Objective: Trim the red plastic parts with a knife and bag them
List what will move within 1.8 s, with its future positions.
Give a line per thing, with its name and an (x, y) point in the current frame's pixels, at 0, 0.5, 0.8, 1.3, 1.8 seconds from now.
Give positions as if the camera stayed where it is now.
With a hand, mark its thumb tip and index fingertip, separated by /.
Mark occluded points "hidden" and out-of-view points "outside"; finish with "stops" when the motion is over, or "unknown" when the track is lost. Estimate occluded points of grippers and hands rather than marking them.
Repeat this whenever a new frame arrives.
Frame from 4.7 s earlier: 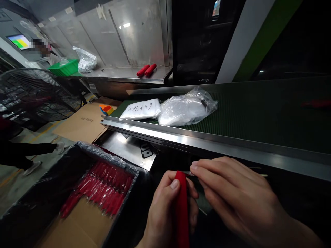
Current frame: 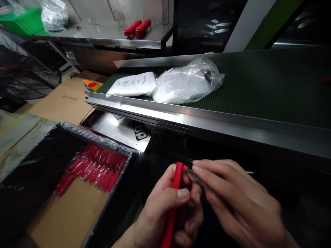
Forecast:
red plastic housing: (173, 205) (175, 207) (174, 209) (177, 214) (180, 216)
craft knife with cream handle: (218, 171) (222, 172) (230, 171) (230, 169) (233, 171)
left hand: (185, 188)/(190, 185) (194, 206)/(195, 196) (188, 194)/(194, 192) (189, 189)/(202, 199) (194, 190)/(213, 219)
right hand: (211, 184)/(194, 173) (212, 179)/(198, 169) (219, 181)/(204, 171) (215, 183)/(201, 176) (218, 187)/(204, 177)

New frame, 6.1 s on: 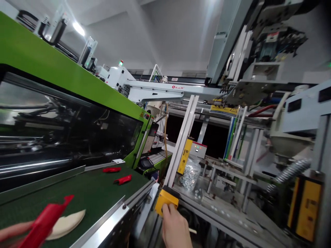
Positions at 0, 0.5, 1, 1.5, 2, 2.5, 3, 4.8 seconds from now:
right hand: (171, 218)/(162, 209) (163, 214)/(165, 209) unknown

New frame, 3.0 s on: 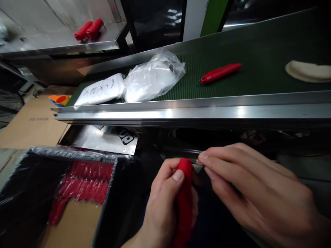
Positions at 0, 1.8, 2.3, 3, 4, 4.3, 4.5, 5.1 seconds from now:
red plastic housing: (184, 200) (192, 177) (194, 175) (187, 178) (183, 186) (183, 190) (183, 192) (182, 195)
craft knife with cream handle: (228, 165) (217, 158) (220, 149) (222, 150) (233, 152) (235, 159) (232, 160) (233, 162)
left hand: (178, 167)/(191, 177) (208, 175)/(202, 161) (210, 177)/(205, 162) (204, 170)/(193, 155) (199, 177)/(198, 165) (196, 175)/(199, 166) (194, 176)/(202, 171) (191, 178)/(202, 166)
right hand: (212, 174)/(200, 163) (193, 165)/(197, 164) (197, 144)/(202, 160) (212, 153)/(207, 141) (215, 156)/(206, 144) (219, 169)/(205, 157) (217, 172)/(203, 160) (216, 175)/(204, 161)

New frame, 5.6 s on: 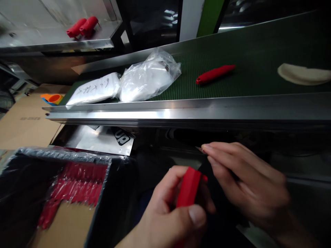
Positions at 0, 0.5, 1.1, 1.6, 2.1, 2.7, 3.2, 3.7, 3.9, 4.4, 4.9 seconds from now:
red plastic housing: (187, 200) (179, 194) (172, 203) (170, 221) (165, 225) (165, 226) (161, 174) (153, 169) (151, 168) (147, 162) (130, 165)
craft knife with cream handle: (230, 158) (233, 165) (233, 165) (231, 162) (237, 165) (231, 184) (207, 169) (197, 192) (197, 189) (219, 127) (232, 91)
left hand: (200, 211)/(202, 183) (196, 187)/(189, 170) (180, 179)/(194, 167) (178, 180)/(217, 199) (178, 188)/(212, 211) (176, 183)/(210, 219) (157, 148)/(176, 144) (141, 144)/(157, 134) (139, 145)/(155, 135) (136, 140)/(152, 132) (129, 139)/(147, 126)
right hand: (214, 165)/(204, 152) (214, 178)/(201, 167) (217, 170)/(209, 157) (212, 179)/(201, 177) (216, 180)/(202, 176) (200, 184)/(194, 177) (202, 179)/(200, 164) (182, 208)/(164, 204) (180, 205)/(164, 201) unknown

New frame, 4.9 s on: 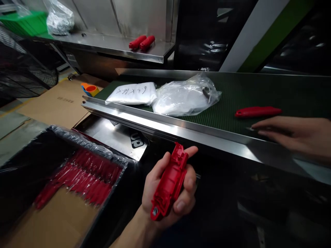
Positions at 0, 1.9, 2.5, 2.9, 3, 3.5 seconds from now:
red plastic housing: (170, 182) (153, 200) (158, 180) (196, 180) (201, 180) (185, 193)
small clear plastic bag: hidden (199, 130) (179, 174) (175, 188) (173, 182) (167, 179)
left hand: (169, 153)/(197, 148) (184, 202)/(159, 176) (174, 180)/(162, 167) (168, 187)/(164, 169) (166, 181)/(162, 172) (164, 177)/(164, 181)
right hand: (261, 132)/(254, 126) (195, 128)/(194, 133) (192, 175)/(190, 168) (215, 198)/(212, 189) (222, 205)/(220, 196) (204, 220)/(195, 216)

